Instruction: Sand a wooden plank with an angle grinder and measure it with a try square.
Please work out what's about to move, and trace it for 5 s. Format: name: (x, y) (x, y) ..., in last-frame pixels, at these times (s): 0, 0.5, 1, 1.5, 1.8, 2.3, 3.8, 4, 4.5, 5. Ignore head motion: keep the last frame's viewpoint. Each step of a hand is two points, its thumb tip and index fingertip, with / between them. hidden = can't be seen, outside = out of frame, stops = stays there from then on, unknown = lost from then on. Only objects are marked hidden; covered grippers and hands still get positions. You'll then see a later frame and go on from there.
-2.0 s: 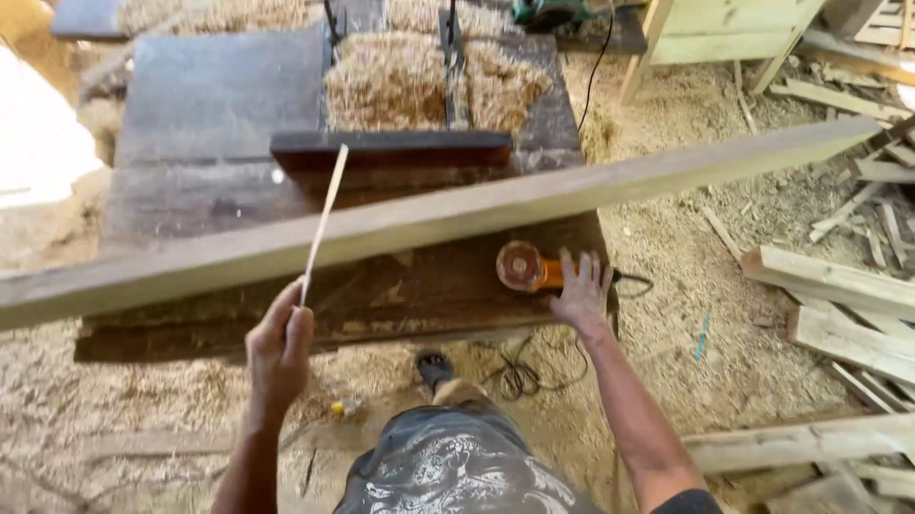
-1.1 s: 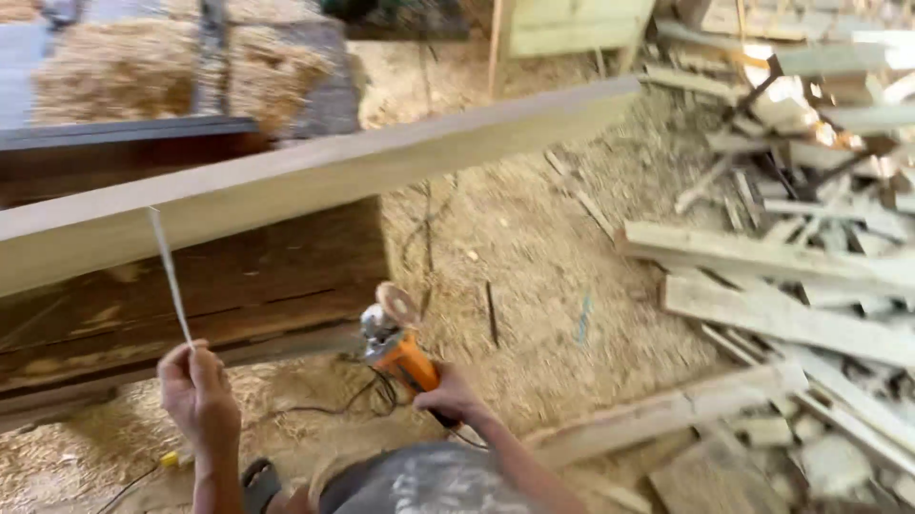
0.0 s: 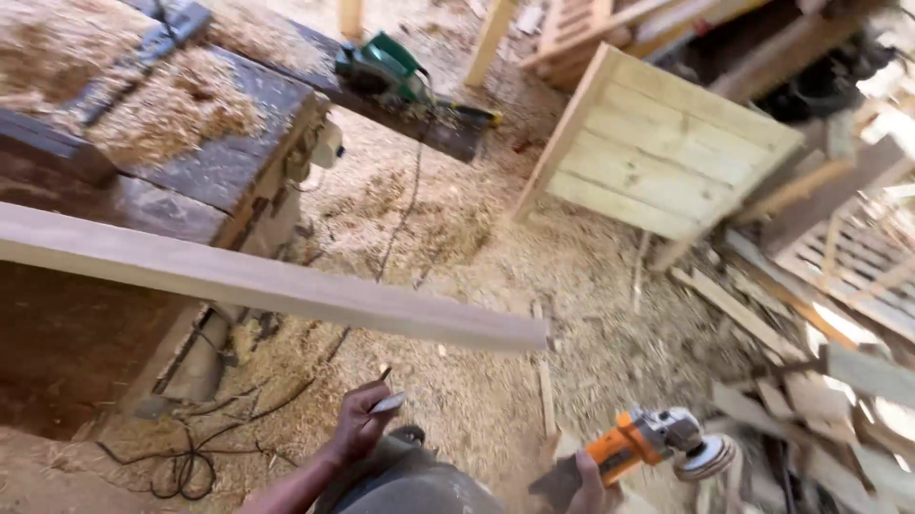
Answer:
orange angle grinder: (633, 445) (560, 266) (558, 242) (540, 263) (547, 233) (434, 155) (210, 98) stops
long wooden plank: (143, 260) (143, 260) (132, 296) (223, 320) (197, 317) (176, 274) (115, 204) (113, 205) (89, 274) (98, 279)
metal try square: (383, 404) (358, 356) (452, 325) (425, 319) (419, 314) (442, 311) (408, 299) (419, 321) (444, 490) hidden
left hand: (396, 401)/(387, 411) (376, 328)/(323, 332) (463, 288)/(428, 300) (443, 287)/(406, 300) (442, 288)/(412, 302) (458, 281)/(405, 303) (425, 303)/(432, 287) (426, 313)/(430, 280) (390, 430)/(381, 424) (379, 448)/(402, 455)
right hand: (582, 451)/(579, 451) (548, 303)/(551, 304) (571, 261)/(570, 248) (554, 283)/(559, 274) (556, 257)/(559, 252) (437, 178)/(439, 180) (490, 313)/(457, 280) (487, 315)/(453, 284) (470, 400)/(447, 387) (428, 375)/(417, 383)

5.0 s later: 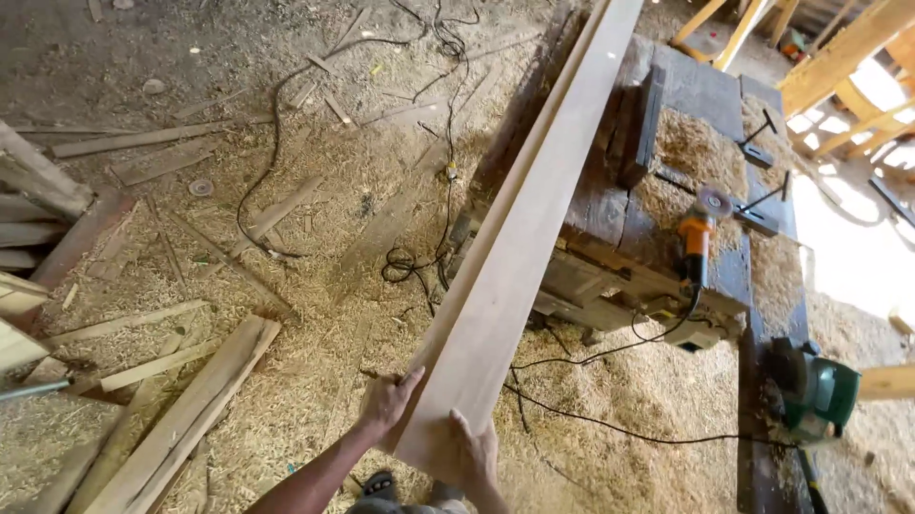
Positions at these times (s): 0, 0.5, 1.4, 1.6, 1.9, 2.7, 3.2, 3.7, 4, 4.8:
long wooden plank: (536, 207) (543, 203) (534, 228) (545, 221) (572, 237) (582, 242) (584, 249) (584, 242) (586, 253) (571, 278)
metal try square: hidden hidden (420, 444) (427, 440) (443, 430) (502, 437) outside hidden hidden hidden
left hand: (419, 369)/(406, 397) (427, 378)/(408, 404) (455, 400)/(438, 425) (454, 395)/(435, 417) (516, 426)/(489, 409) (536, 440)/(511, 427) outside outside outside outside
right hand: (485, 418)/(472, 412) (462, 421)/(474, 411) (501, 428)/(502, 421) (504, 420)/(499, 413) (501, 425)/(486, 419) (516, 439)/(491, 421) (510, 437)/(484, 429) (507, 442)/(490, 444) (517, 448)/(498, 446) (516, 445)/(495, 448)

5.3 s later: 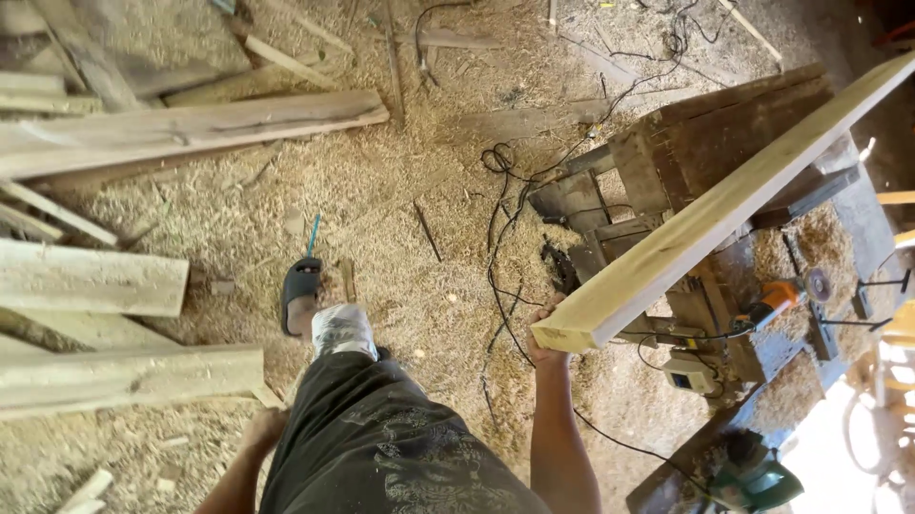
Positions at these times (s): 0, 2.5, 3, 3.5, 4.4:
long wooden plank: (743, 193) hidden hidden hidden (810, 106)
short yellow pencil: hidden hidden hidden outside (610, 85)

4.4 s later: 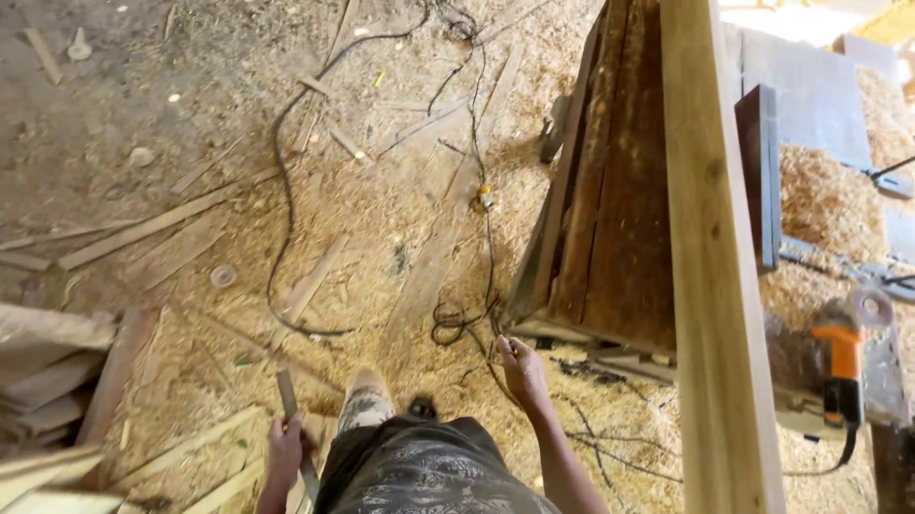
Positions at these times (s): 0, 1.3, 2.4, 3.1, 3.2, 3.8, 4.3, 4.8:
long wooden plank: (711, 214) outside outside outside outside outside outside outside
metal try square: (295, 421) outside hidden hidden hidden hidden outside outside
short yellow pencil: (510, 347) outside outside outside outside outside outside hidden
left hand: (298, 411)/(298, 418) outside outside outside outside outside outside outside
right hand: (501, 338)/(504, 343) outside outside outside outside outside outside outside

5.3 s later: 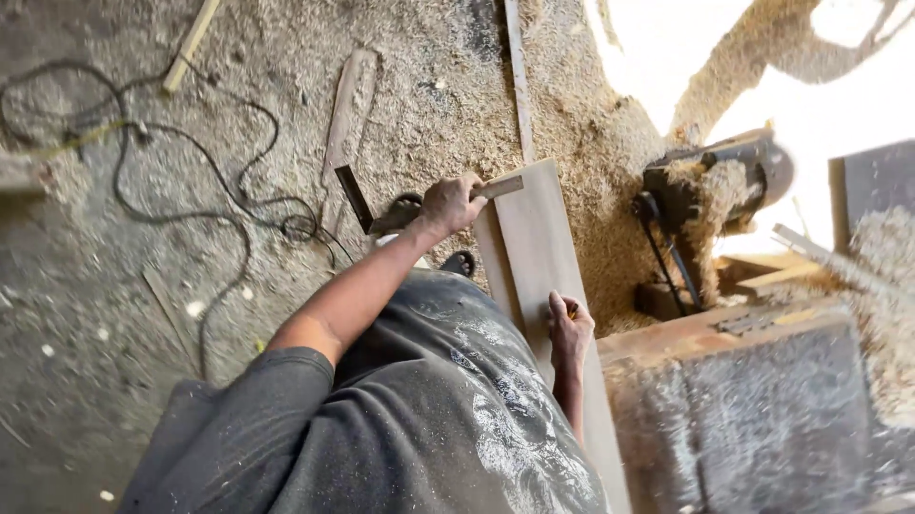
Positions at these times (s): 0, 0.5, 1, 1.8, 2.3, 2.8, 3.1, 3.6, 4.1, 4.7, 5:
right hand: (554, 292)/(549, 299) (582, 295)/(571, 303) stops

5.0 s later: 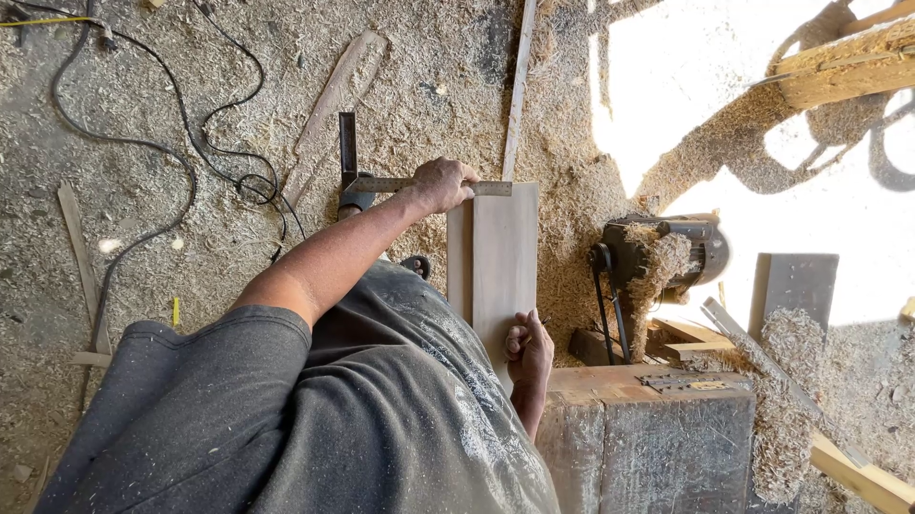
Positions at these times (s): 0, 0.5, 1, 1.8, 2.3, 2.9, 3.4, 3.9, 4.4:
metal try square: (406, 184) (405, 185) (406, 184) (406, 185) (404, 189) (417, 218) (507, 166) (501, 229) (508, 223)
short yellow pencil: hidden hidden hidden hidden hidden (529, 314) (510, 276) (576, 267) (571, 261)
left hand: (472, 196)/(476, 184) (472, 195)/(476, 184) (472, 195)/(478, 184) (471, 195)/(477, 184) (470, 197)/(475, 188) (462, 221)/(459, 211) (475, 99)/(476, 111) (426, 231)/(423, 236) (451, 226)/(439, 224)
right hand: (536, 312)/(520, 315) (536, 312)/(520, 315) (536, 311)/(521, 315) (536, 311)/(520, 314) (535, 311)/(519, 314) (519, 300)/(505, 304) (499, 246)/(498, 243) (557, 253)/(556, 250) (545, 253)/(552, 240)

